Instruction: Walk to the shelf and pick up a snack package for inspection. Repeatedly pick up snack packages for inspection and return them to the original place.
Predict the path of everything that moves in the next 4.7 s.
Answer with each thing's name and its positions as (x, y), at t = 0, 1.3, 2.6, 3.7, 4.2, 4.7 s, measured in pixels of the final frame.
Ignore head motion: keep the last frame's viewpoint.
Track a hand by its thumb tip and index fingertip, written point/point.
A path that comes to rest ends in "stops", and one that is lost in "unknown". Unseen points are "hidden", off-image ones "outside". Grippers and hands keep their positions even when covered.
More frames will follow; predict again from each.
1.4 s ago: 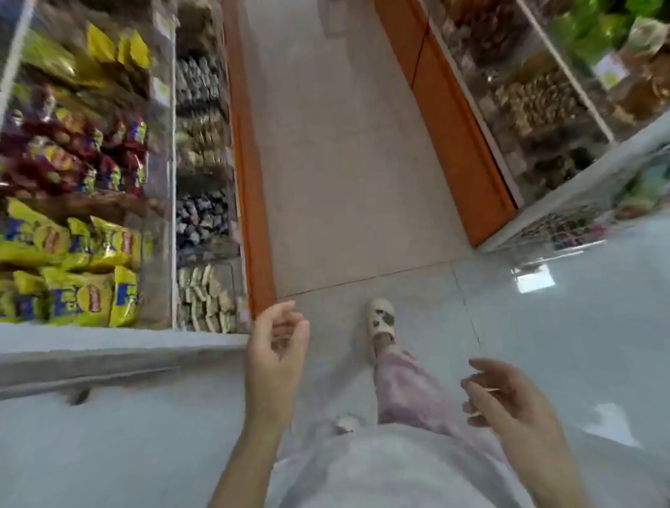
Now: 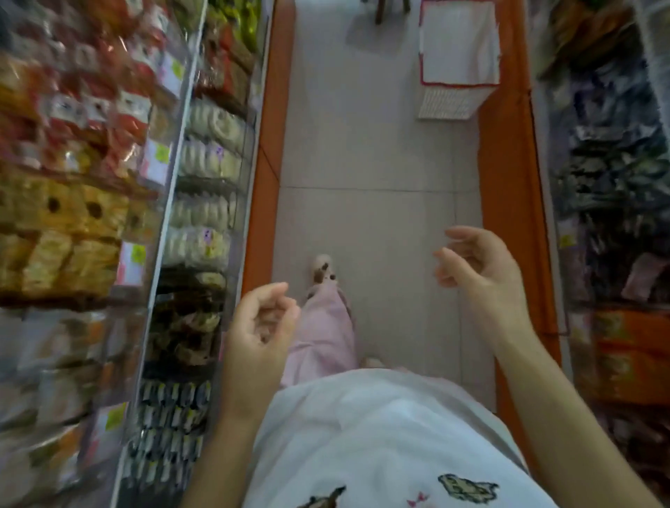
left hand: (293, 306)/(289, 283) outside outside outside outside outside
right hand: (439, 251)/(443, 230) outside outside outside outside outside

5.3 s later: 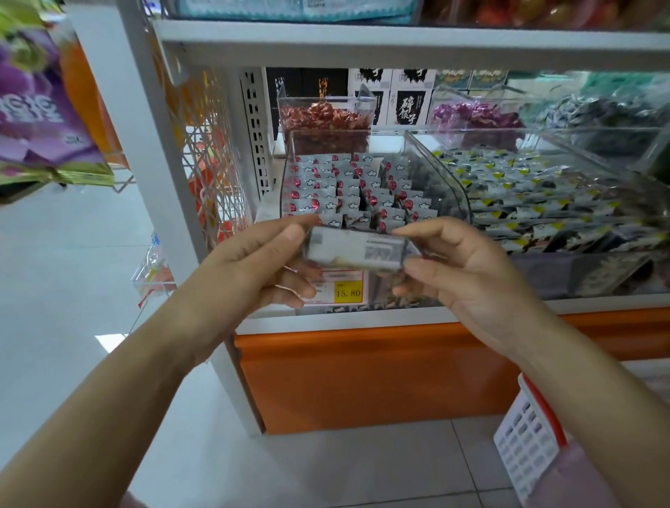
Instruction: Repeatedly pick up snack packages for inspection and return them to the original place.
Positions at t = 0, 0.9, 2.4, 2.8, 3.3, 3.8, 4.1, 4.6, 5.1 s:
small cartoon snack packet: (356, 250) (373, 283) (360, 204) (312, 232) hidden hidden hidden hidden hidden
small cartoon snack packet: hidden hidden hidden hidden hidden (339, 189) (369, 232) (368, 230) (366, 240)
left hand: (302, 236)/(327, 219) (344, 264)/(347, 274) (280, 202)/(275, 184) (267, 220)/(275, 186) (262, 219)/(272, 184) (280, 210)/(275, 177) (317, 222)/(327, 223) (316, 230)/(317, 226) (339, 239)/(338, 210)
right hand: (399, 266)/(391, 239) (392, 249)/(388, 266) (389, 197)/(394, 173) (291, 239)/(300, 217) (298, 217)/(297, 218) (380, 154)/(374, 161) (420, 219)/(412, 221) (424, 247)/(417, 237) (404, 247)/(417, 249)

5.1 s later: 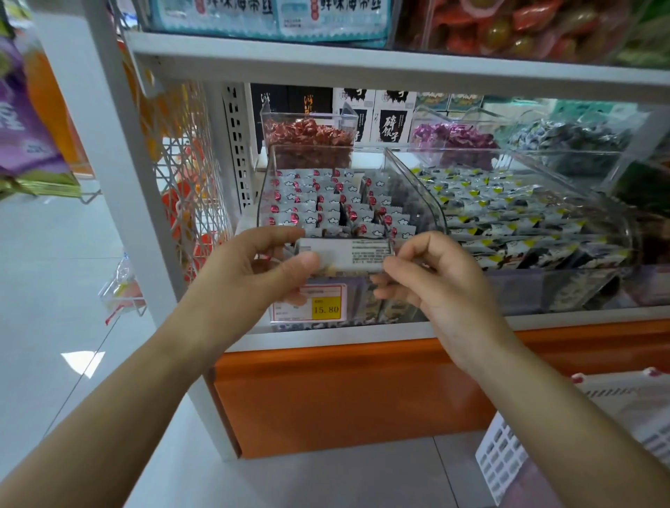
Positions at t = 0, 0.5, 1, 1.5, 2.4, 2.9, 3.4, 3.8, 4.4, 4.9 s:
small cartoon snack packet: (343, 256) (358, 277) (340, 293) (332, 248) (285, 232) hidden hidden hidden hidden hidden
small cartoon snack packet: hidden hidden hidden hidden hidden hidden (305, 196) (349, 244) (352, 246) (347, 259)
left hand: (315, 255)/(316, 225) (334, 284)/(330, 251) (314, 265)/(308, 287) (298, 244)/(309, 247) (273, 260)/(281, 257) (240, 237)/(263, 220) (244, 218)/(253, 193) (290, 235)/(307, 247) (295, 241)/(301, 261) (313, 253)/(296, 244)
right hand: (382, 263)/(394, 265) (378, 251)/(373, 264) (363, 260)/(354, 273) (358, 268)/(359, 216) (271, 240)/(274, 200) (291, 200)/(275, 206) (333, 158)/(330, 161) (402, 232)/(396, 237) (405, 252)/(403, 243) (378, 270)/(387, 251)

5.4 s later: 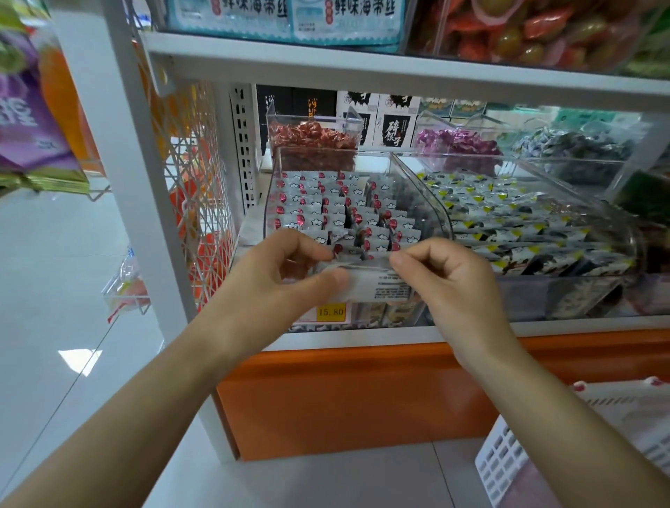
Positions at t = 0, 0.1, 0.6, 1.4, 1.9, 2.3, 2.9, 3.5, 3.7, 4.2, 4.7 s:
small cartoon snack packet: (368, 283) (362, 288) (358, 284) (374, 224) (291, 211) hidden hidden hidden hidden hidden hidden
small cartoon snack packet: hidden hidden hidden hidden hidden hidden (323, 195) (356, 245) (353, 246) (357, 254) (365, 273)
left hand: (347, 271)/(336, 258) (341, 265)/(327, 270) (337, 272)/(331, 261) (300, 248)/(294, 216) (278, 242)/(286, 221) (269, 233)/(269, 197) (266, 213)/(259, 181) (298, 239)/(315, 243) (291, 234)/(305, 247) (319, 246)/(315, 240) (337, 275)/(333, 246)
right hand: (389, 254)/(386, 270) (383, 259)/(379, 272) (381, 260)/(373, 273) (397, 216)/(412, 199) (270, 219)/(281, 210) (297, 191)/(281, 195) (364, 165)/(366, 168) (412, 253)/(405, 248) (405, 259)/(405, 256) (396, 255)/(393, 246) (390, 250)/(387, 263)

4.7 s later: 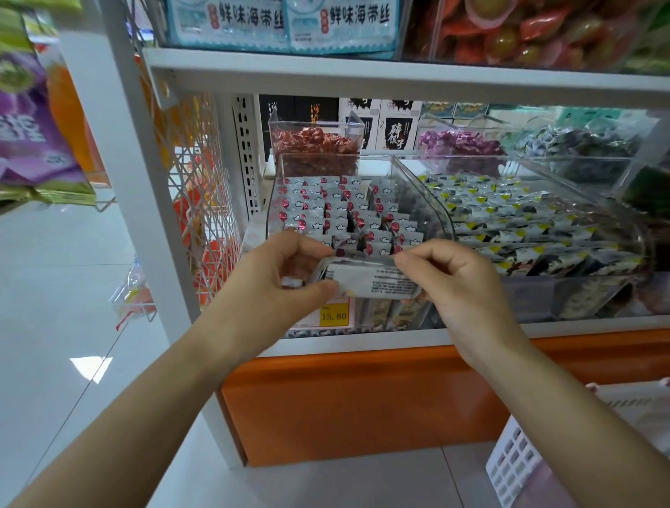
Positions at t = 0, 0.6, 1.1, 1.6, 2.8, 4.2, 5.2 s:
small cartoon snack packet: (366, 278) (356, 290) (368, 289) (369, 239) (305, 181) hidden hidden
left hand: (339, 279)/(334, 251) (328, 255)/(321, 279) (335, 275)/(342, 260) (302, 226)/(286, 194) (310, 260)/(264, 194) (309, 261)/(266, 194) (311, 232)/(323, 235)
right hand: (391, 254)/(389, 267) (380, 261)/(375, 272) (403, 271)/(388, 280) (417, 228)/(398, 223) (299, 150)/(315, 150) (301, 188)/(288, 198) (419, 216)/(413, 224)

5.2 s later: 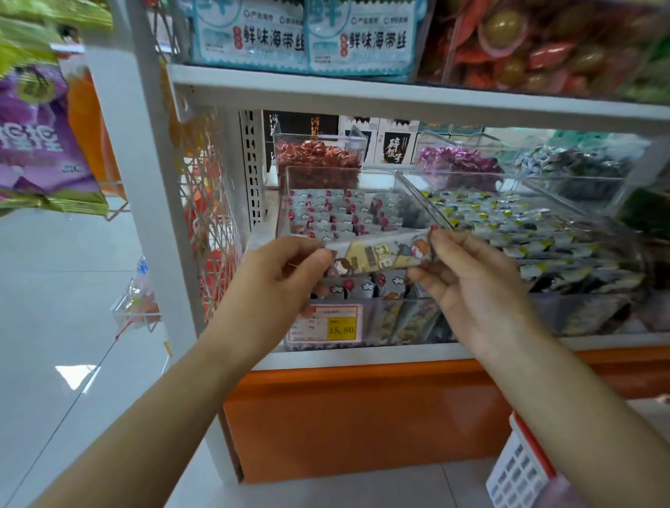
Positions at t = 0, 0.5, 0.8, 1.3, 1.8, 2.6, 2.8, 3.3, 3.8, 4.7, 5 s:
small cartoon snack packet: (377, 253) (369, 259) (382, 260) (381, 254) (381, 272) (382, 310) (373, 318) (377, 316) (374, 290) (304, 204) hidden
left hand: (323, 246)/(334, 249) (299, 239)/(306, 271) (328, 254)/(328, 289) (322, 268)/(324, 271) (348, 281)/(345, 246) (365, 282)/(350, 292) (353, 284)/(329, 317) (362, 317)/(359, 290) (351, 281)/(355, 282) (313, 255)/(283, 196) (310, 255)/(287, 195)
right hand: (428, 232)/(424, 240) (429, 274)/(424, 266) (438, 266)/(433, 268) (439, 267)/(431, 253) (424, 267)/(414, 258) (403, 280)/(402, 291) (396, 286)/(395, 297) (396, 292)/(395, 306) (420, 272)/(395, 281) (296, 207)/(306, 197) (298, 209)/(295, 223)

